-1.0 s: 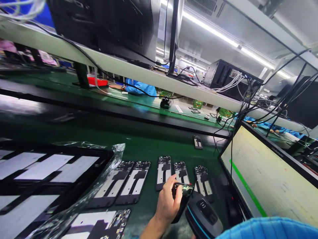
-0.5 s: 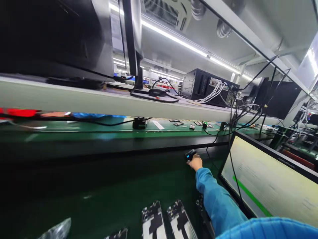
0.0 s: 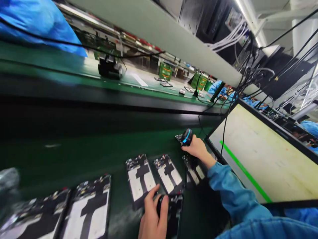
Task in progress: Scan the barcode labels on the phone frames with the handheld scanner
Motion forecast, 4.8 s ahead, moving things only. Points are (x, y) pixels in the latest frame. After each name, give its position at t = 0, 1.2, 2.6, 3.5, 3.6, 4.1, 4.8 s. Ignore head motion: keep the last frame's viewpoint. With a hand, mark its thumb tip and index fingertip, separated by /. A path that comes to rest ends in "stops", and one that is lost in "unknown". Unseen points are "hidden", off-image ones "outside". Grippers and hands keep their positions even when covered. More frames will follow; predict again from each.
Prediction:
black handheld barcode scanner: (187, 137) (201, 210) (201, 213) (201, 213) (201, 214) (206, 219) (210, 231)
black and silver phone frame: (170, 214) outside outside outside outside outside outside
black and silver phone frame: (181, 139) (198, 168) stops
left hand: (163, 198)/(160, 186) (172, 204)/(166, 186) (173, 207)/(166, 186) (172, 206)/(166, 186) (172, 207)/(166, 186) outside/(177, 221) outside/(177, 217)
right hand: (183, 147)/(191, 140) (202, 238)/(209, 237) (201, 238)/outside (200, 238)/outside outside outside outside

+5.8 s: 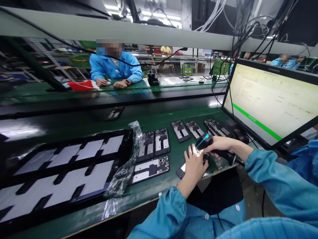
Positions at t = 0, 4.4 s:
black handheld barcode scanner: (204, 141) (195, 143)
black and silver phone frame: (189, 166) (188, 157)
left hand: (206, 161)/(203, 150) (171, 128)/(171, 125)
right hand: (205, 152)/(211, 154) (194, 149)/(193, 145)

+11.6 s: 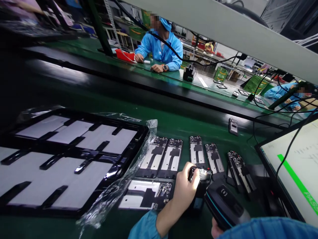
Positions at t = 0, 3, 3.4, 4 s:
black handheld barcode scanner: hidden hidden (214, 183) (214, 190)
black and silver phone frame: (200, 188) (207, 223) stops
small white card: hidden hidden (97, 127) (187, 166)
left hand: (196, 169)/(196, 173) (121, 145)/(125, 140) (92, 125)/(94, 119) (189, 157)/(189, 151)

